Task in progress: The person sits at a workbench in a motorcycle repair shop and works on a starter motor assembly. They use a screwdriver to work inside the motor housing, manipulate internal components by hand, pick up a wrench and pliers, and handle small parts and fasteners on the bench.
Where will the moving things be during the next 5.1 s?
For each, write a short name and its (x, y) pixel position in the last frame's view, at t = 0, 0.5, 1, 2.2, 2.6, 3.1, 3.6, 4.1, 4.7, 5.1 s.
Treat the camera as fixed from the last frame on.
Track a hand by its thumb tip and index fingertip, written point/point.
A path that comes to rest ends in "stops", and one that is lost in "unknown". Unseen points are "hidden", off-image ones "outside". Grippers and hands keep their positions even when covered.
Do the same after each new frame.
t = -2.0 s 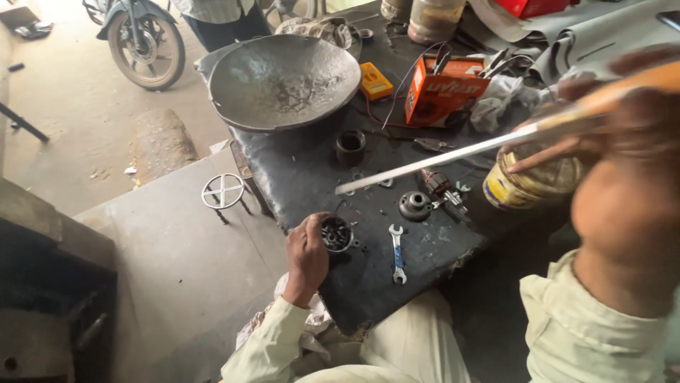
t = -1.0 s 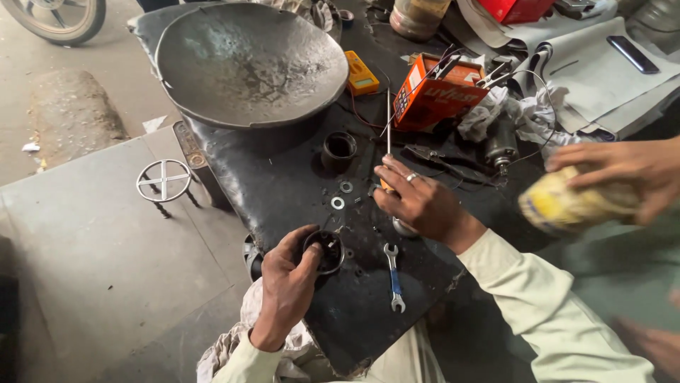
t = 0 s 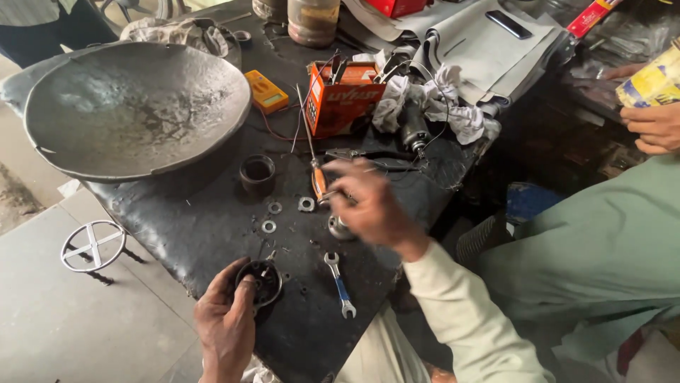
round black starter motor end housing: (258, 283) (253, 285) (277, 297) (278, 301) (280, 306) (279, 307) (273, 313) (275, 313) (278, 307) (276, 306)
left hand: (248, 277)/(247, 260) (239, 274)/(241, 259) (245, 298)/(259, 276) (253, 305)/(266, 279) (256, 307)/(269, 282) (253, 305)/(269, 281) (246, 307)/(266, 285) (246, 307)/(264, 283) (249, 302)/(267, 281) (252, 303)/(268, 280)
right hand: (339, 196)/(337, 194) (428, 181)/(427, 173) (295, 307)/(291, 294) (275, 308)/(273, 301) (278, 313)/(276, 303) (278, 316)/(274, 308) (279, 315)/(272, 305) (272, 322)/(271, 309) (279, 309)/(275, 303) (275, 309)/(274, 301)

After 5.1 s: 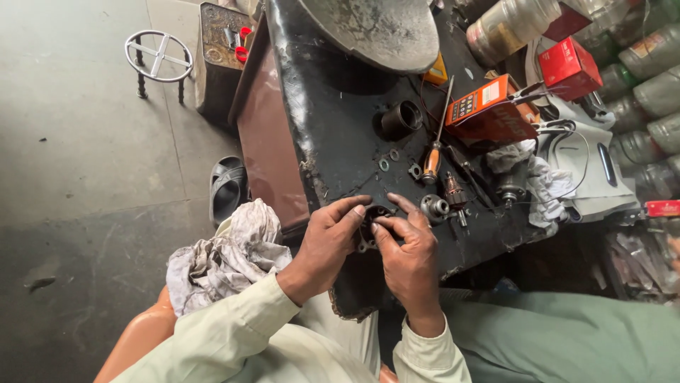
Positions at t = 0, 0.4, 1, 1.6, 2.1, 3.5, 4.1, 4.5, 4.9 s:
left hand: (360, 210)/(375, 203) (370, 218)/(376, 202) (358, 214)/(362, 196) (372, 227)/(379, 212) (364, 219)/(370, 214) (357, 247)/(362, 218) (354, 248)/(363, 212) stops
right hand: (377, 227)/(376, 221) (379, 229)/(379, 223) (380, 233)/(384, 219) (376, 228)/(375, 216) (373, 233)/(373, 217) (365, 236)/(364, 220) (371, 231)/(368, 225) (368, 230)/(366, 221) (366, 230)/(364, 225)

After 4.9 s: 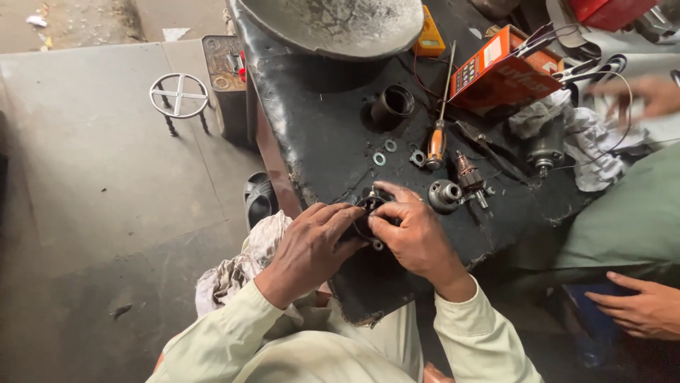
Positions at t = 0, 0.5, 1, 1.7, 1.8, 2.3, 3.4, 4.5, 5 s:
round black starter motor end housing: (372, 217) (372, 219) (374, 218) (373, 219) (374, 216) (374, 215) (371, 213) (352, 229) (355, 223)
left hand: (359, 244)/(359, 209) (359, 245)/(360, 210) (357, 244)/(357, 211) (359, 243)/(361, 211) (360, 241)/(363, 209) (365, 240)/(367, 210) (360, 240)/(362, 210) (341, 238)/(344, 225) (340, 230)/(338, 219)
right hand: (372, 225)/(372, 219) (374, 224)/(374, 216) (372, 225)/(370, 220) (379, 232)/(371, 219) (380, 232)/(371, 219) (382, 236)/(371, 218) (380, 225)/(372, 215) (369, 242)/(375, 208) (368, 241)/(375, 209)

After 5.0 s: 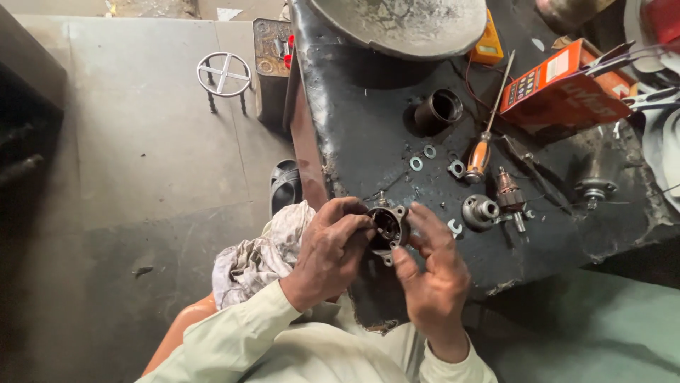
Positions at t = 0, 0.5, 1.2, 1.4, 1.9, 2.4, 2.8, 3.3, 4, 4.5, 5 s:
round black starter motor end housing: (386, 229) (392, 223) (397, 224) (396, 216) (400, 222) (397, 229) (402, 233) (403, 232) (404, 231) (406, 225) (404, 221)
left hand: (369, 233)/(369, 221) (375, 232)/(377, 220) (381, 236)/(381, 223) (383, 235)/(386, 225) (390, 247)/(390, 233) (399, 258)/(387, 199) (400, 264)/(397, 208) (400, 261)/(399, 207) (402, 265)/(401, 211) (401, 262)/(401, 205) (395, 259)/(403, 204)
right hand: (397, 250)/(409, 218) (393, 239)/(397, 224) (400, 234)/(401, 223) (404, 224)/(403, 220) (401, 235)/(399, 223) (401, 246)/(403, 236) (403, 245)/(404, 234) (408, 247)/(408, 233) (409, 245)/(411, 239) (407, 236)/(403, 223) (405, 235)/(404, 225)

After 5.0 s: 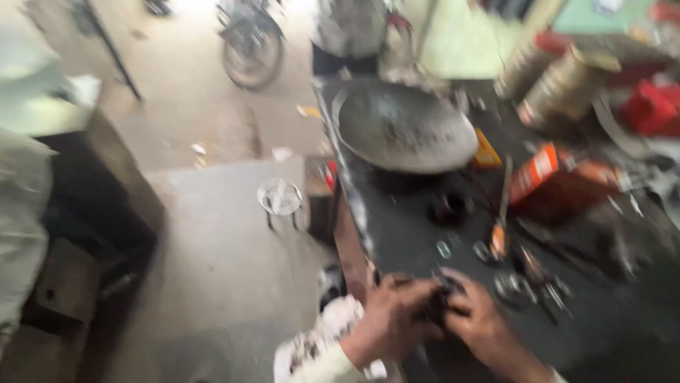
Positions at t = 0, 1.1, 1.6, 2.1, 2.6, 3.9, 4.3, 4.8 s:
left hand: (436, 334)/(436, 281) (435, 332)/(433, 308) (427, 334)/(425, 313) (425, 335)/(424, 312) (424, 335)/(426, 311) (443, 344)/(427, 284) (433, 344)/(419, 277) (428, 340)/(413, 272)
right hand: (444, 314)/(441, 305) (439, 344)/(438, 311) (438, 344)/(440, 316) (439, 349)/(438, 313) (439, 345)/(436, 320) (514, 352)/(518, 342) (509, 333)/(508, 324) (498, 329)/(501, 321)

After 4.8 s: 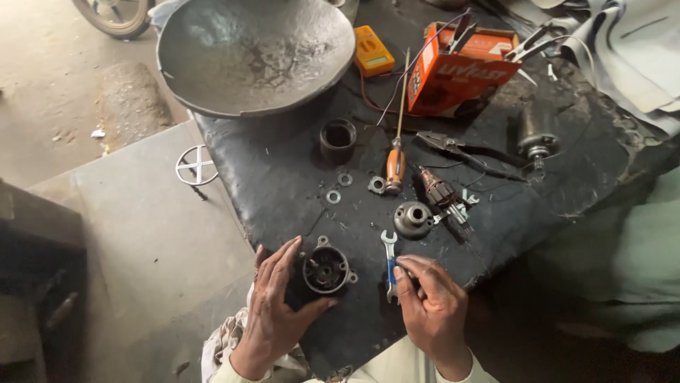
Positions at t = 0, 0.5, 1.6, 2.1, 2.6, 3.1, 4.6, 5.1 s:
round black starter motor end housing: (325, 269) (325, 269) (325, 269) (318, 272) (317, 271) (320, 266) (322, 255) (338, 259)
left hand: (330, 303)/(295, 239) (331, 303)/(293, 240) (325, 308)/(292, 245) (319, 304)/(288, 244) (315, 304)/(289, 250) (317, 297)/(300, 253) (327, 297)/(313, 258) (341, 271)/(320, 243)
right hand: (396, 272)/(399, 262) (400, 268)/(401, 260) (370, 231)/(371, 220) (334, 266)/(333, 255) (328, 267)/(326, 254) (331, 266)/(330, 254) (322, 263)/(327, 261) (337, 261)/(337, 251)

